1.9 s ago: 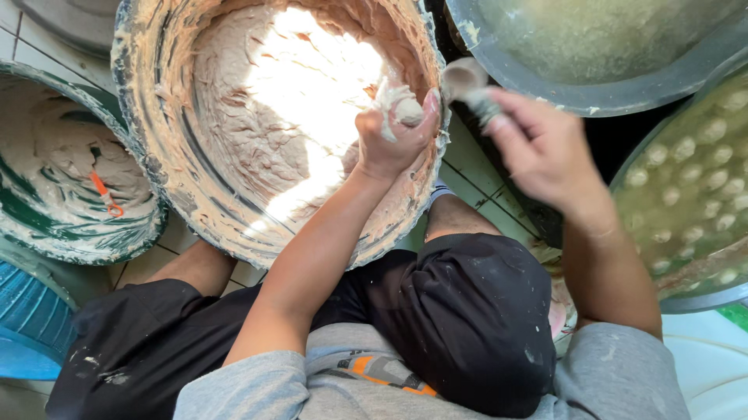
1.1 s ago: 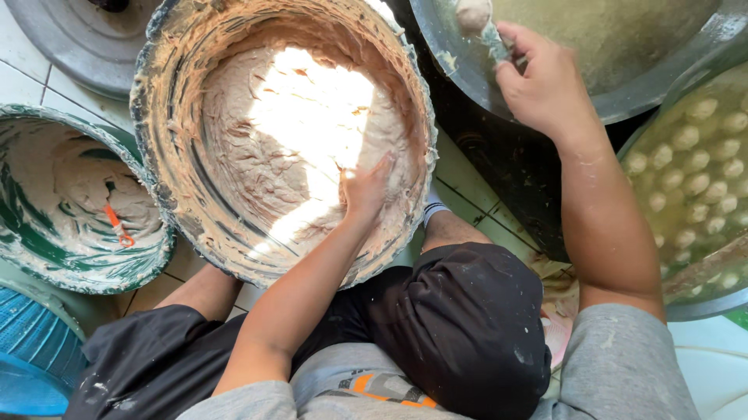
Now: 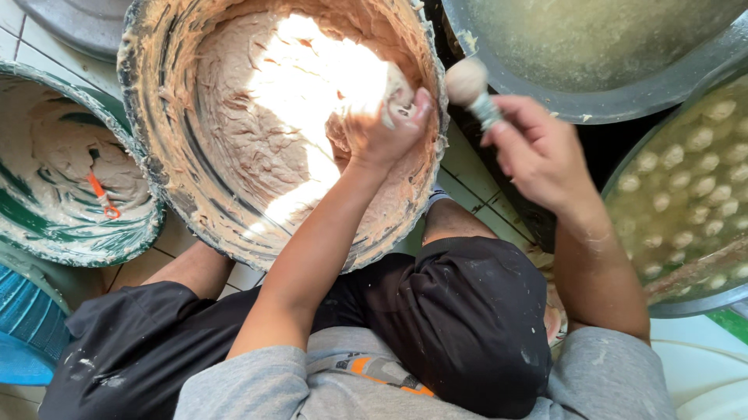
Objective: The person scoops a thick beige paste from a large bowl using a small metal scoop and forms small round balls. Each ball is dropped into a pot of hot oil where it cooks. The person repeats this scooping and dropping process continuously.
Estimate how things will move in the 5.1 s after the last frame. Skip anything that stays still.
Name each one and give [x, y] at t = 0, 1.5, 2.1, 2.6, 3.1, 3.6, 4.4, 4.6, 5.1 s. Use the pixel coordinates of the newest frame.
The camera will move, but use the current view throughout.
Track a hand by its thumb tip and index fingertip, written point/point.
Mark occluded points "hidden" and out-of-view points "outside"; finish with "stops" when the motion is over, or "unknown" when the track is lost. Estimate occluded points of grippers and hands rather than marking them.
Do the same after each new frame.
small metal scoop: [477, 98] [476, 100] [537, 49] [451, 104] [500, 35] [542, 2] [530, 33] [456, 90] [497, 39]
beige paste ball: hidden [417, 118] [528, 29] hidden hidden hidden hidden hidden hidden
beige paste ball: hidden hidden hidden [413, 114] [490, 14] hidden hidden hidden hidden
beige paste ball: hidden hidden hidden hidden hidden hidden hidden [415, 107] [488, 17]
left hand: [427, 97]/[407, 98] [441, 106]/[426, 107] [412, 68]/[377, 33] [437, 106]/[423, 100] [406, 107]/[386, 102] [424, 83]/[411, 91] [421, 89]/[405, 94] [436, 100]/[418, 96] [418, 93]/[395, 88]
right hand: [500, 128]/[489, 108] [508, 126]/[501, 99] [544, 87]/[544, 59] [481, 133]/[476, 105] [511, 70]/[508, 40] [540, 48]/[542, 34] [549, 73]/[552, 44] [484, 121]/[482, 93] [512, 73]/[506, 43]

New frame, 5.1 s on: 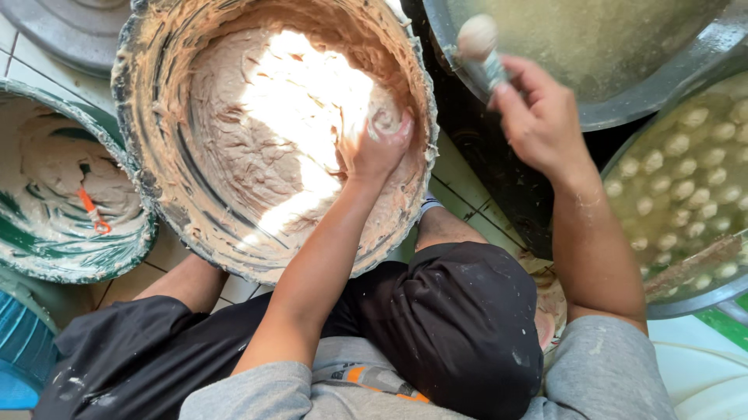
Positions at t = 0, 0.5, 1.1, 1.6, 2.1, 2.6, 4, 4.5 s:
small metal scoop: [486, 56] [440, 105] [475, 26] [450, 70] [426, 112] [504, 41] [431, 132] [542, 15]
beige paste ball: hidden [410, 114] [466, 6] hidden hidden hidden hidden hidden
beige paste ball: hidden hidden hidden hidden [414, 101] [485, 35] hidden hidden
beige paste ball: hidden hidden hidden hidden hidden hidden [419, 122] [531, 1]
left hand: [411, 107]/[389, 102] [428, 114]/[419, 109] [395, 159]/[382, 153] [419, 110]/[406, 113] [428, 107]/[412, 92] [415, 94]/[397, 106] [433, 126]/[414, 113] [402, 106]/[373, 98]
right hand: [501, 88]/[495, 60] [469, 136]/[464, 108] [485, 62]/[474, 41] outside [452, 137]/[443, 114] [526, 73]/[531, 46] [454, 155]/[439, 132] [549, 52]/[555, 21]

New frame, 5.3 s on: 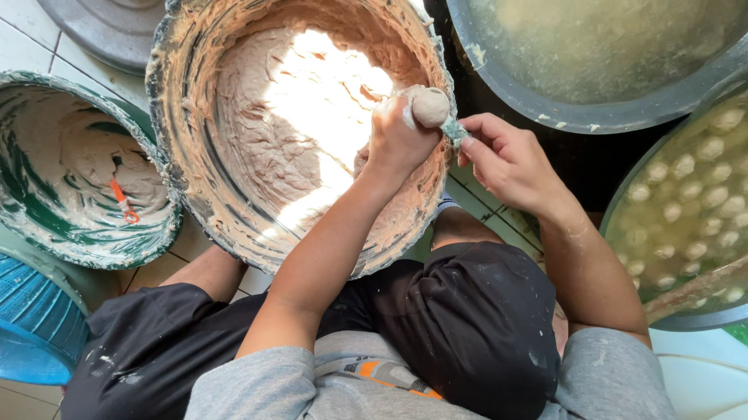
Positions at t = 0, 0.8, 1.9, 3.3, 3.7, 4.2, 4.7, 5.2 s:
small metal scoop: [443, 120] [445, 112] [441, 113] [486, 53] [512, 19] [457, 102] [493, 56] [465, 97]
beige paste ball: hidden hidden hidden hidden hidden hidden [410, 112] [454, 81]
left hand: [440, 114]/[428, 98] [443, 110]/[429, 100] [450, 111]/[430, 99] [434, 103]/[416, 92] [429, 95]/[414, 98] [432, 108]/[415, 111] [432, 100]/[417, 109] [435, 113]/[416, 115]
right hand: [467, 138]/[455, 129] [466, 139]/[460, 115] [463, 135]/[448, 115] [501, 87]/[497, 70] [526, 65]/[520, 47] [482, 125]/[469, 106] [517, 96]/[516, 66] [484, 127]/[474, 103]

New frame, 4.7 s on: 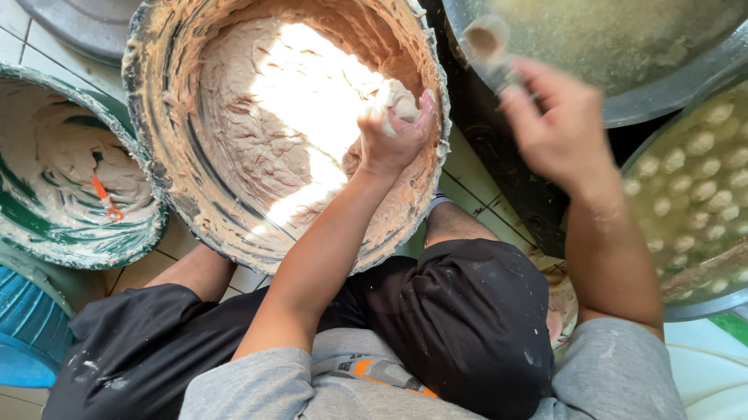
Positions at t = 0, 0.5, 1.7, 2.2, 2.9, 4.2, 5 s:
small metal scoop: [491, 51] [461, 94] [520, 53] [450, 111] outside outside [522, 47]
beige paste ball: [404, 107] [450, 77] hidden hidden hidden hidden hidden
beige paste ball: hidden hidden hidden [424, 117] outside hidden hidden
left hand: [427, 96]/[412, 105] [430, 109]/[411, 111] [426, 116]/[405, 125] [441, 111]/[429, 112] [421, 115]/[421, 90] [423, 119]/[423, 107] [429, 111]/[410, 109]
right hand: [514, 93]/[513, 63] [480, 124]/[470, 99] [526, 94]/[525, 60] [480, 143]/[474, 110] [510, 14]/outside [540, 28]/[541, 6] [526, 84]/[527, 62]

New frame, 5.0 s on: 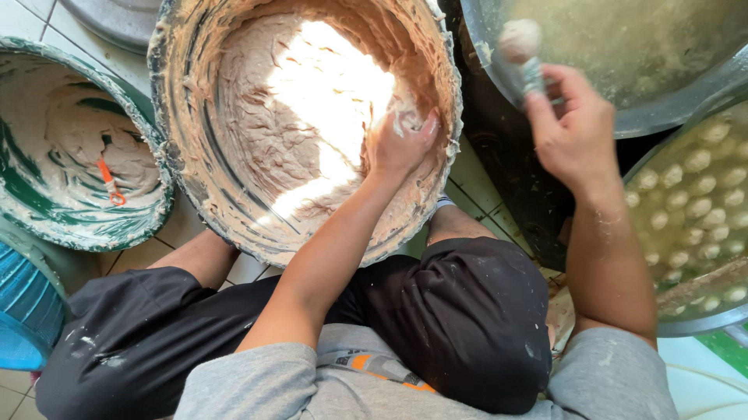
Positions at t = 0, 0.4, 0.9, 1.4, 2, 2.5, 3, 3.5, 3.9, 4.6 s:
small metal scoop: [527, 60] [493, 85] [504, 81] [543, 64] [473, 115] [494, 98] [480, 111] [576, 31] [458, 119] [549, 57]
beige paste ball: hidden [422, 118] [497, 63] hidden hidden hidden hidden hidden hidden hidden
beige paste ball: hidden hidden hidden hidden hidden [422, 124] [470, 97] hidden hidden hidden
left hand: [435, 118]/[416, 116] [441, 110]/[427, 115] [418, 86]/[389, 79] [433, 109]/[421, 113] [436, 117]/[413, 107] [442, 115]/[429, 121] [427, 139]/[390, 137] [434, 128]/[420, 123] [450, 126]/[437, 119] [429, 113]/[417, 117]
right hand: [530, 94]/[532, 74] [517, 117]/[518, 93] [518, 115]/[515, 90] [550, 108]/[546, 93] [496, 138]/[485, 118] [517, 129]/[514, 103] [501, 135]/[484, 115] [591, 73]/[596, 53] [487, 146]/[486, 127] [552, 100]/[555, 87]

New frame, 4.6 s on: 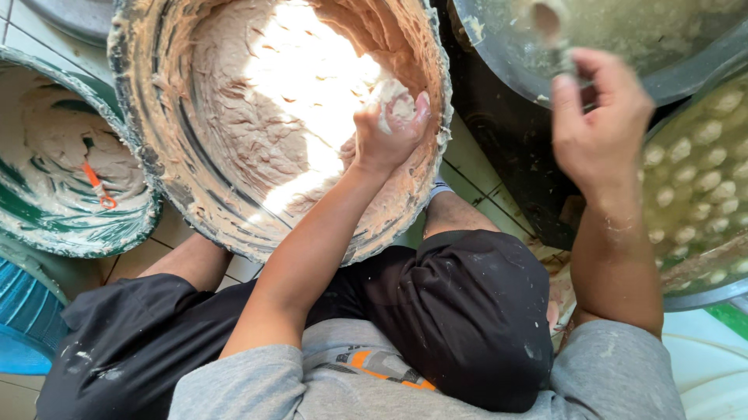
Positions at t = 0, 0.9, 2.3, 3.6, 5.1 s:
small metal scoop: [552, 33] [543, 49] [570, 4] [464, 101] [471, 100]
left hand: [424, 98]/[410, 102] [424, 104]/[406, 109] [427, 131]/[417, 133] [436, 102]/[423, 102] [428, 110]/[408, 104]
right hand: [554, 80]/[558, 66] [565, 85]/[568, 63] [590, 53]/[599, 35] [495, 133]/[494, 104] [497, 122]/[477, 107]

